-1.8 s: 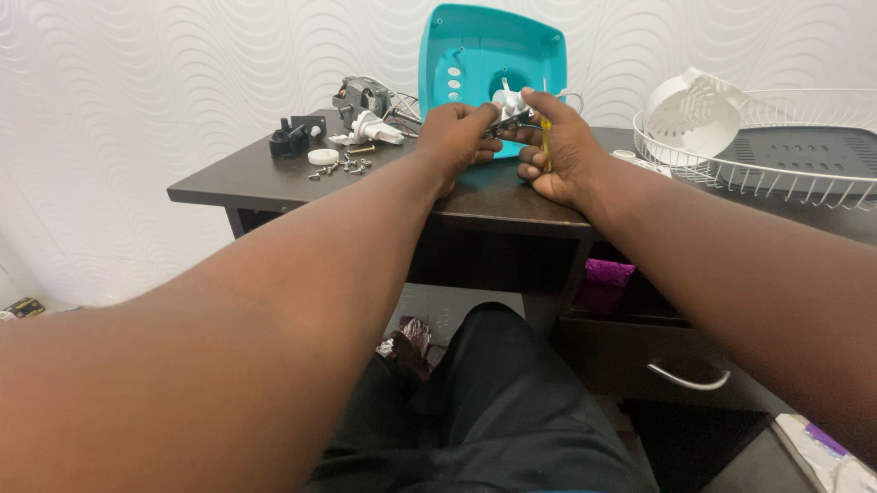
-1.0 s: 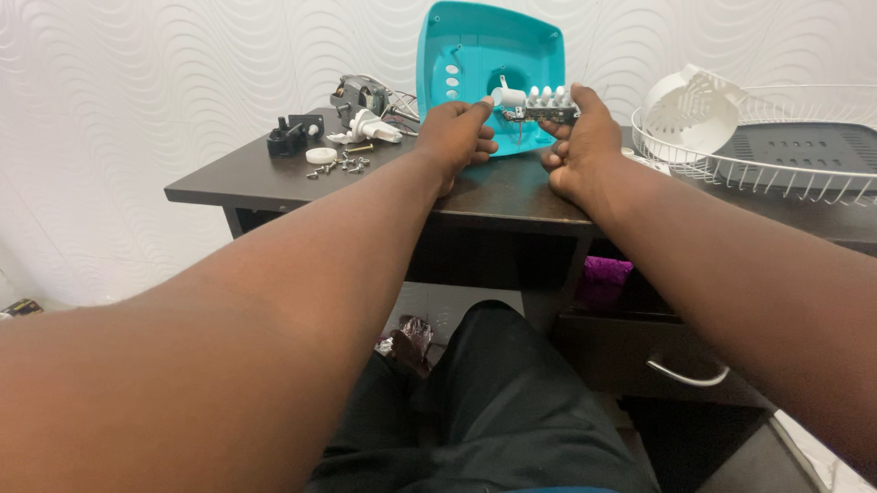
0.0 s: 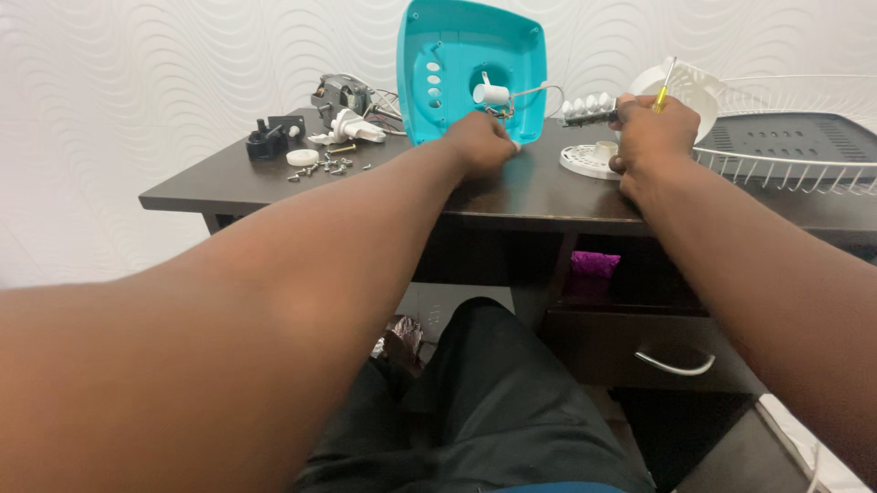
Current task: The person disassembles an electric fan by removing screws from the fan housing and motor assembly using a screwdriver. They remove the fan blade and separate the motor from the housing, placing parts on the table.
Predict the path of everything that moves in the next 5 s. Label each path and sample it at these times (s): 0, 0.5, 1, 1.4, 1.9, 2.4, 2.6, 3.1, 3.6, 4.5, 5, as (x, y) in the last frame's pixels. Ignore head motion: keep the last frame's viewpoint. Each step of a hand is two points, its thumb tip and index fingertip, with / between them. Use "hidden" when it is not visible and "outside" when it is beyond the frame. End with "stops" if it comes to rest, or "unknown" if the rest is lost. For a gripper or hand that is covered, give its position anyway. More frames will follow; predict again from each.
yellow-handled screwdriver: (663, 93) (673, 104) (675, 109) (656, 112) (616, 115) (582, 119) (576, 129) (562, 121) (493, 116) (544, 96) (519, 85)
push-button switch assembly: (591, 111) (595, 120) (603, 134) (597, 159) (578, 156) hidden hidden hidden (613, 153) stops
teal fan base with stand: (471, 68) (471, 68) (471, 68) (471, 68) (471, 68) (471, 68) (472, 74) (513, 75) (521, 68) (531, 73) (526, 59)
left hand: (519, 150)/(507, 147) (570, 156)/(569, 114) (566, 170)/(582, 127) (566, 168)/(574, 129) (528, 140)/(526, 113) (414, 103)/(391, 69) (422, 112)/(389, 87) (498, 143)/(456, 109) (486, 149)/(457, 109) (476, 141)/(466, 120) (434, 109)/(408, 89)
right hand: (622, 101)/(624, 109) (631, 120)/(635, 117) (640, 135)/(643, 131) (626, 138)/(631, 134) (583, 142)/(606, 140) (575, 143)/(578, 141) (572, 145)/(577, 141) (552, 133)/(561, 127) (471, 124)/(490, 125) (527, 119)/(543, 103) (507, 90)/(513, 93)

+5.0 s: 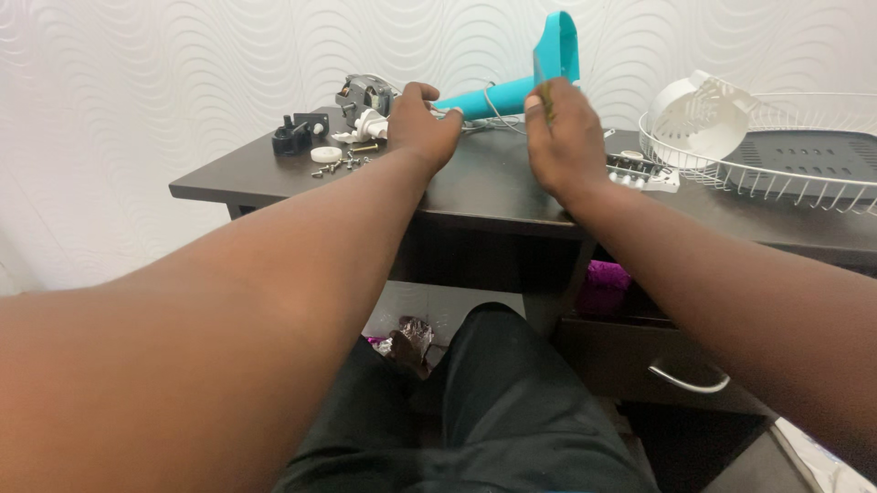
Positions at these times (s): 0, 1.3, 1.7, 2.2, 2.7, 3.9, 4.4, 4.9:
yellow-handled screwdriver: (544, 93) (461, 128) (457, 112) (455, 116) (452, 122) (457, 128) stops
teal fan base with stand: (551, 68) (538, 83) stops
gray metal fan motor: (366, 97) (366, 97) (366, 97) (367, 69) (353, 73) (370, 82) (382, 81) (382, 83)
left hand: (458, 115)/(433, 95) (427, 128)/(418, 106) (429, 124)/(412, 104) (371, 79)/(352, 68) (346, 93)/(336, 100) (370, 93)/(355, 88) (393, 91)/(390, 92) (410, 95)/(385, 91)
right hand: (532, 98)/(537, 101) (465, 144)/(465, 141) (457, 127)/(460, 124) (453, 126)/(460, 114) (451, 132)/(457, 123) (454, 135)/(463, 129) stops

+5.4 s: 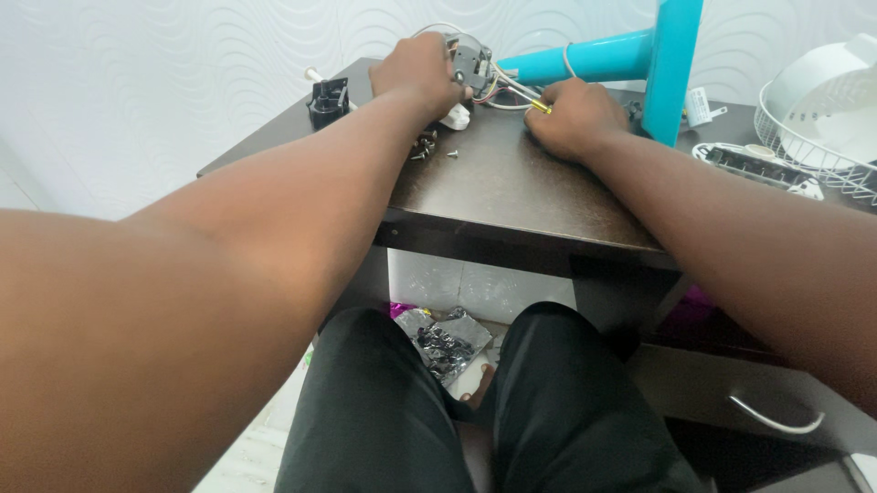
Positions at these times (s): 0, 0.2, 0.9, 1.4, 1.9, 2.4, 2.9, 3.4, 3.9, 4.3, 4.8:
yellow-handled screwdriver: (539, 104) (539, 104) (543, 100) (562, 71) (564, 71) (580, 61) (588, 62) (585, 61) (571, 62) stops
gray metal fan motor: (463, 66) (462, 69) (476, 65) (515, 80) (515, 80) (515, 90) (522, 88) (517, 86) (520, 86) (526, 81) (517, 83)
left hand: (468, 95)/(445, 76) (452, 93)/(435, 78) (481, 86)/(445, 55) (516, 80)/(487, 62) (485, 76)/(480, 64) (466, 62)/(460, 49) (461, 91)/(476, 69) (478, 95)/(479, 64) (481, 55)/(485, 25) (498, 49)/(498, 29) (468, 19)/(465, 17)
right hand: (532, 116)/(542, 109) (531, 115)/(542, 110) (534, 110)/(546, 107) (541, 71)/(558, 87) (548, 86)/(553, 91) (553, 82)/(558, 81) (563, 87)/(563, 75) (552, 94)/(558, 64) (544, 94)/(557, 55) (545, 76)/(564, 46) (547, 77)/(562, 56)

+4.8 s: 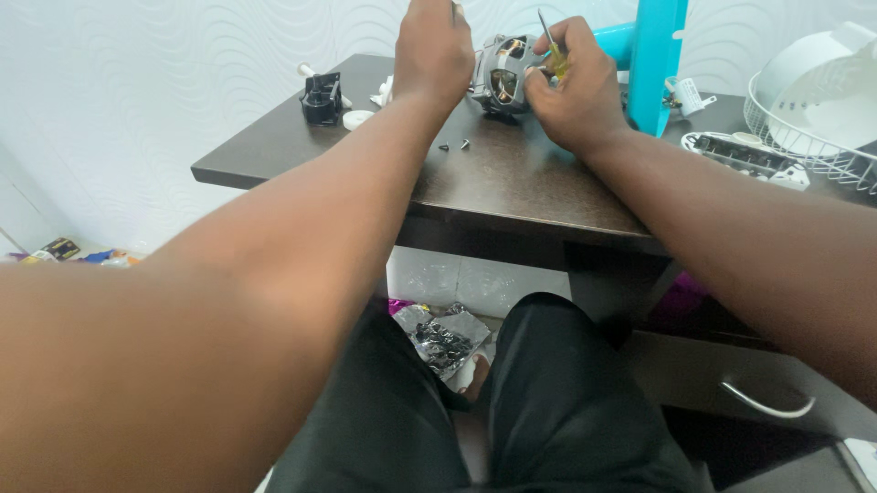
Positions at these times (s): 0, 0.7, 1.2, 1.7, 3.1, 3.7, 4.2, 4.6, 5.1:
yellow-handled screwdriver: (555, 52) (571, 48) (584, 43) (575, 60) (560, 77) (556, 76) (558, 76) (560, 68) (569, 70)
gray metal fan motor: (504, 77) (512, 85) (512, 81) (507, 84) (500, 90) (498, 90) (498, 87) (502, 94) (504, 104)
black plastic gearbox housing: (321, 101) (321, 101) (321, 101) (321, 101) hidden hidden (389, 45) (500, 52) (512, 89)
left hand: (455, 13)/(453, 11) (482, 88)/(486, 53) (477, 85)/(482, 62) (473, 99)/(480, 68) (329, 84)/(316, 68) (315, 74)/(311, 65) (360, 26)/(359, 18) (470, 43)/(468, 51) (497, 63)/(486, 65)
right hand: (534, 71)/(548, 50) (542, 65)/(552, 64) (574, 56)/(577, 64) (546, 86)/(545, 90) (521, 124)/(539, 85) (520, 124)/(539, 84) (520, 119)/(538, 83) (523, 116)/(537, 81) (538, 110)/(544, 85)

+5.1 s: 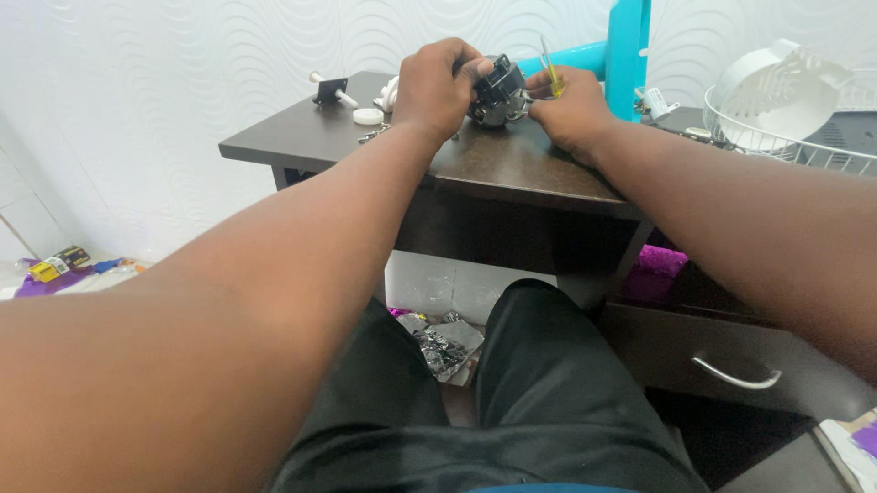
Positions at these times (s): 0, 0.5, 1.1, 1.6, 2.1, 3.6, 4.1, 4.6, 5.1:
yellow-handled screwdriver: (551, 74) (558, 58) (568, 52) (573, 50) (581, 48) (563, 64) (560, 65) (533, 79) (537, 78)
gray metal fan motor: (496, 104) (497, 88) (496, 90) (498, 92) (499, 90) (497, 81) (496, 83) (495, 77) (493, 85)
black plastic gearbox housing: (499, 81) (515, 90) (525, 90) (537, 93) (540, 88) (515, 92) (513, 95) (503, 99) (517, 87)
left hand: (487, 63)/(478, 66) (506, 91)/(495, 90) (490, 90)/(481, 77) (482, 105)/(487, 80) (483, 102)/(482, 80) (484, 96)/(480, 74) stops
right hand: (525, 109)/(530, 87) (541, 76)/(529, 89) (549, 70)/(541, 91) (556, 64)/(548, 87) (559, 61)/(549, 79) (537, 87)/(537, 86) (531, 90)/(531, 94) (514, 92)/(508, 84) (509, 107)/(534, 65)

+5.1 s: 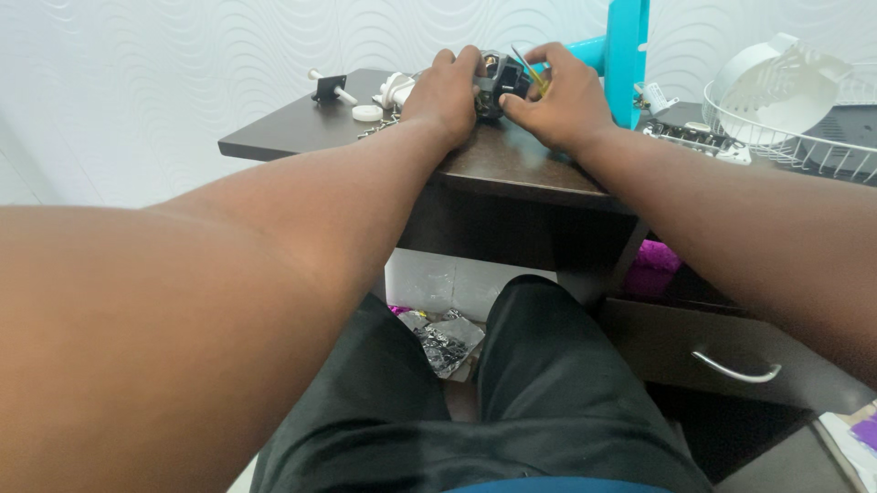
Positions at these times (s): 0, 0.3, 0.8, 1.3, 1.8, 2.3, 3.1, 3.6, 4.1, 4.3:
black plastic gearbox housing: (513, 82) (513, 84) (511, 86) (506, 91) (499, 93) (499, 89) (499, 93) (499, 94) stops
left hand: (474, 89)/(475, 70) (481, 92)/(477, 70) (479, 93)/(475, 71) (471, 93)/(470, 71) (458, 88)/(462, 73) (458, 95)/(463, 75) (466, 93)/(467, 75) (442, 72)/(445, 56) (358, 78)/(357, 77) (347, 84)/(348, 77)
right hand: (506, 102)/(530, 60) (512, 104)/(531, 65) (507, 103)/(528, 78) (497, 109)/(529, 80) (488, 111)/(515, 74) (494, 111)/(519, 69) (489, 117)/(523, 77) (486, 121)/(523, 80) stops

